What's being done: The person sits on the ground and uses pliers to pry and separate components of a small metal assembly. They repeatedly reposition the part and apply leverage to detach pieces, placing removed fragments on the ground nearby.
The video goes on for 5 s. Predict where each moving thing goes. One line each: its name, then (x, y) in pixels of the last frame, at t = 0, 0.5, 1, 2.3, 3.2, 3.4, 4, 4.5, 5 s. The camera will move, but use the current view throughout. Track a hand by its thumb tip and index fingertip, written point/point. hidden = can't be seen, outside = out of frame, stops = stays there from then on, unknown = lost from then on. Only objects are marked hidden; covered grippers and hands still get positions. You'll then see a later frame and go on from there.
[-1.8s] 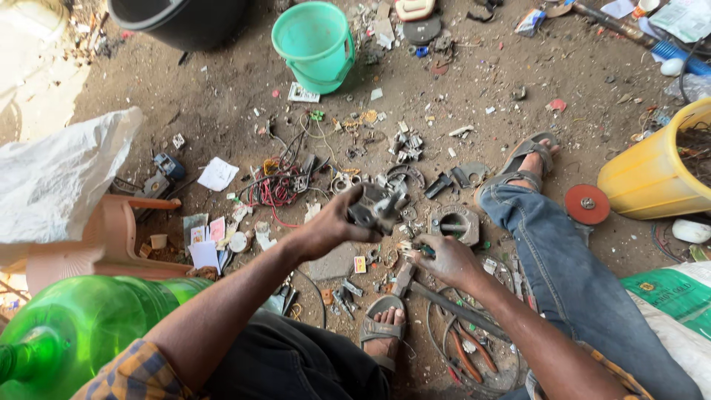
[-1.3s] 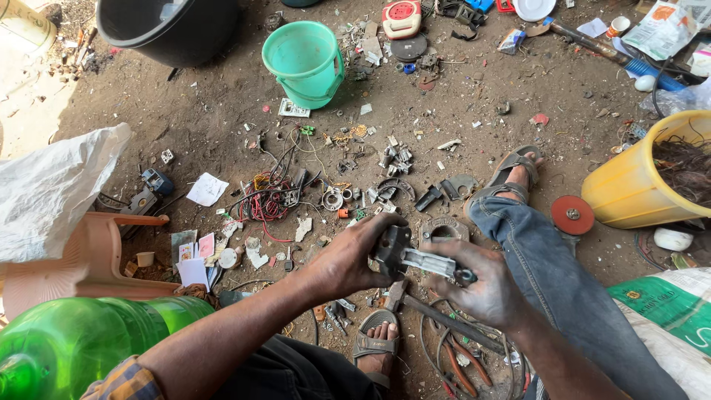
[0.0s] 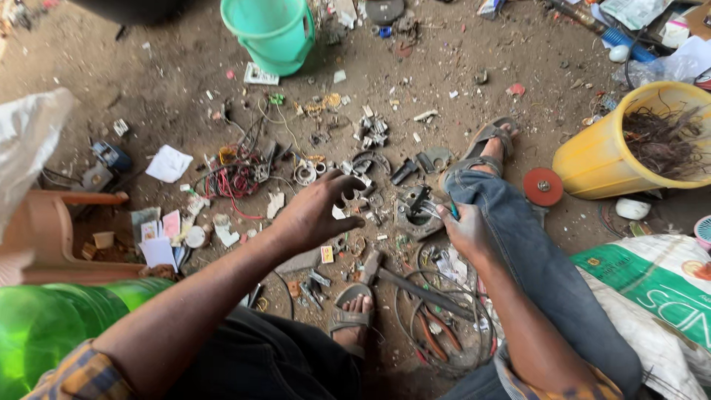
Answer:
small dark metal assembly: (416, 204) (424, 209) (373, 206) (374, 212) (368, 218) (374, 219) (385, 253) (381, 260) (383, 265)
orange-handled pliers: (432, 324) (432, 324) hidden hidden (473, 285) (441, 247) (442, 231) (433, 247) (433, 254)
blue-handled metal tool: (447, 210) (456, 222) (402, 243) (398, 295) stops
left hand: (360, 226)/(361, 189) (361, 222)/(353, 196) (387, 233)/(379, 196) (378, 236)/(386, 196) (375, 246)/(377, 195) (383, 247)/(379, 193) (394, 281)/(387, 225) (392, 284)/(385, 233) (390, 292)/(388, 240)
right hand: (439, 208)/(441, 211) (446, 218)/(445, 220) (384, 237)/(380, 243) (424, 322)/(426, 319) (483, 294)/(488, 293) (452, 279)/(456, 282) (436, 244)/(423, 225) (431, 269)/(423, 245) (431, 272)/(426, 254)

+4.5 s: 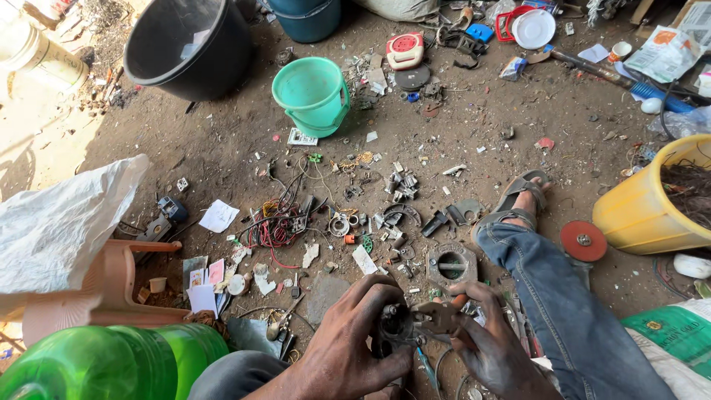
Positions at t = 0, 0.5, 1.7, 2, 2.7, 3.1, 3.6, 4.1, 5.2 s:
small dark metal assembly: (394, 327) (396, 332) (386, 299) (391, 306) (396, 313) (398, 321) (401, 331) (400, 330) (390, 333)
orange-handled pliers: (447, 317) (449, 322) (441, 310) (443, 315) (448, 314) (456, 302) (447, 306) stops
left hand: (405, 353)/(398, 299) (403, 361)/(401, 306) (405, 341)/(405, 271) (415, 344)/(406, 270) (419, 346)/(410, 272) (413, 355)/(405, 285) (410, 363)/(400, 300) (411, 361)/(395, 283) (398, 363)/(401, 294)
right hand: (451, 338)/(441, 312) (453, 341)/(446, 321) (448, 329)/(451, 312) (447, 331)/(451, 313) (448, 337)/(451, 310) (450, 323)/(451, 306) (442, 329)/(443, 310) (451, 326)/(457, 311) (439, 324)/(437, 305)

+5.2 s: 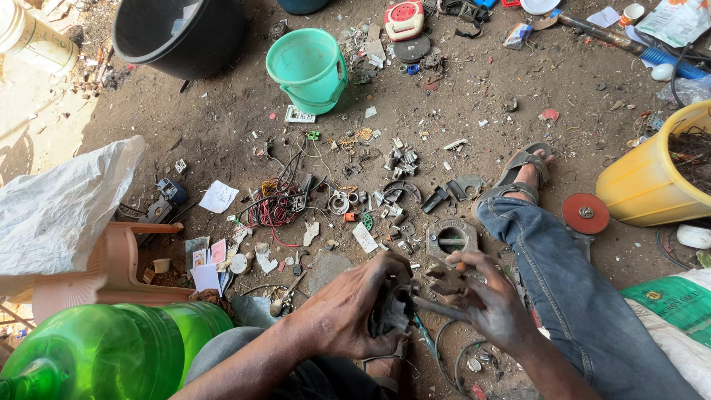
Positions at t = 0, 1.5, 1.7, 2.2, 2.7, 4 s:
small dark metal assembly: (391, 310) (356, 251) (364, 268) (384, 290) (386, 295) (385, 310)
orange-handled pliers: (453, 281) (440, 295) (450, 280) (440, 282) (439, 287) (446, 291)
left hand: (400, 339)/(403, 271) (349, 250)/(356, 219) (368, 290)/(360, 230) (388, 311)/(385, 247) (393, 323)/(387, 246) (397, 343)/(407, 285)
right hand: (442, 301)/(440, 283) (438, 310)/(455, 317) (448, 302)/(450, 285) (440, 307)/(439, 287) (449, 307)/(448, 290) (445, 309)/(438, 289)

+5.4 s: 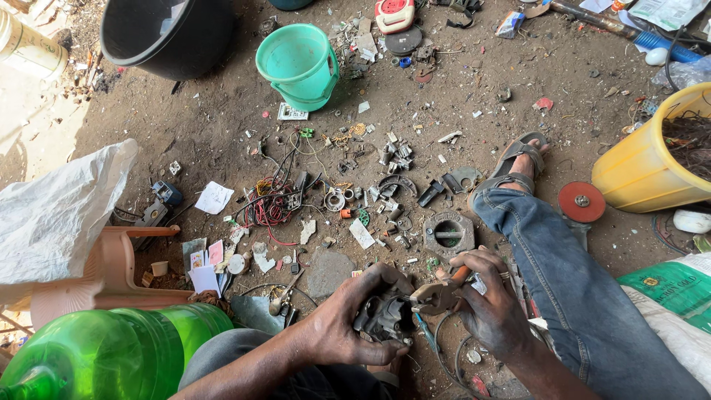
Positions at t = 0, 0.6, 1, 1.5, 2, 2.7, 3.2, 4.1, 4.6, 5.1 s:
small dark metal assembly: (384, 318) (388, 285) (386, 277) (384, 271) (402, 271) (414, 289) (399, 270) (388, 297) (403, 297) (392, 292)
orange-handled pliers: (444, 293) (446, 279) (447, 280) (439, 286) (449, 290) (454, 278) (460, 270) (436, 311) (461, 284) (454, 289)
left hand: (400, 352)/(406, 291) (410, 314)/(392, 259) (407, 301)/(395, 256) (367, 236)/(381, 249) (414, 315)/(397, 242) (401, 292)/(406, 270) (397, 322)/(399, 247) (383, 337)/(393, 281) (401, 293)/(414, 259) (388, 334)/(392, 277)
right hand: (443, 308)/(442, 280) (445, 293)/(451, 275) (444, 289)/(447, 274) (441, 295)/(436, 274) (452, 296)/(449, 279) (452, 285)/(451, 274) (450, 278)/(455, 270) (447, 312)/(446, 286) (465, 287)/(462, 274) (458, 294)/(453, 278)

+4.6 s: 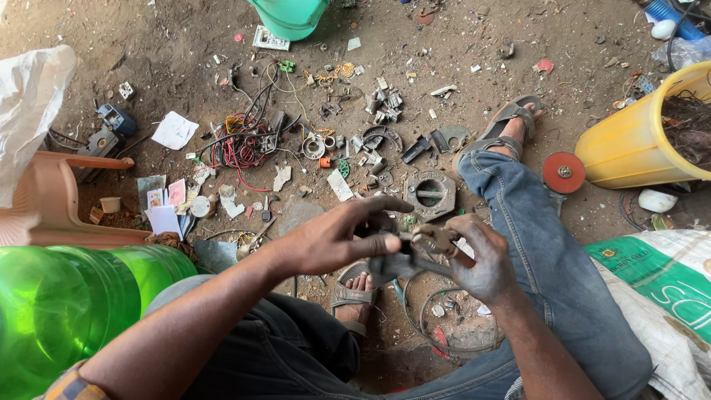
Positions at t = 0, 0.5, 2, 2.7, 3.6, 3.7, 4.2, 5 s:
small dark metal assembly: (389, 253) (377, 248) (381, 266) (390, 257) stops
orange-handled pliers: (443, 241) (437, 246) (433, 262) (455, 229) (434, 237) (434, 232) (427, 234) (423, 237)
left hand: (390, 249)/(402, 214) (373, 290)/(376, 231) (382, 308)/(376, 259) (398, 279)/(378, 249) (383, 285)/(377, 247) (385, 285)/(376, 246) (387, 282)/(376, 246) (388, 280)/(378, 231)
right hand: (446, 245)/(447, 232) (440, 251)/(437, 235) (436, 263)/(438, 239) (428, 268)/(417, 253) (416, 265)/(416, 260) (414, 267)/(414, 262) (412, 266)/(411, 258) (407, 270)/(406, 256)

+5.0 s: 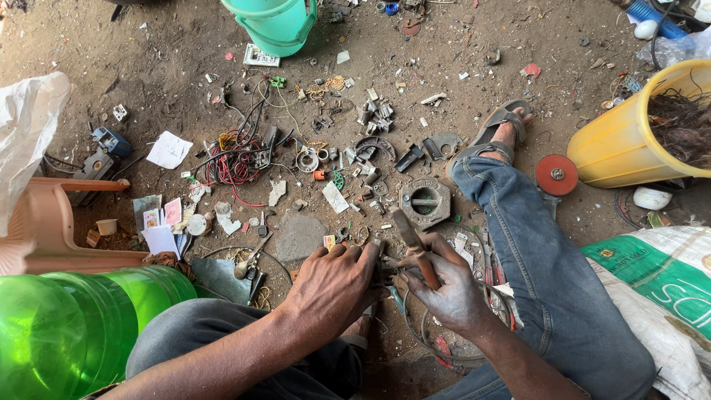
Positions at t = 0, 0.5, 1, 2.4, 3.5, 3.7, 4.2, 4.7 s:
small dark metal assembly: (384, 270) (386, 270) (385, 272) (382, 251) (383, 258) (383, 260) (380, 258) (367, 261)
orange-handled pliers: (417, 248) (420, 247) (417, 247) (437, 241) (437, 247) (436, 247) (434, 250) (426, 261)
left hand: (383, 293)/(371, 244) (379, 296)/(373, 249) (380, 293)/(371, 248) (379, 283)/(365, 235) (375, 292)/(369, 240) (379, 292)/(368, 244) (379, 290)/(372, 237) (361, 229)/(360, 207)
right hand: (402, 281)/(400, 268) (407, 281)/(408, 262) (408, 278)/(403, 265) (435, 261)/(431, 242) (436, 265)/(434, 243) (432, 266)/(433, 236) (431, 261)/(452, 228) (421, 268)/(435, 243)

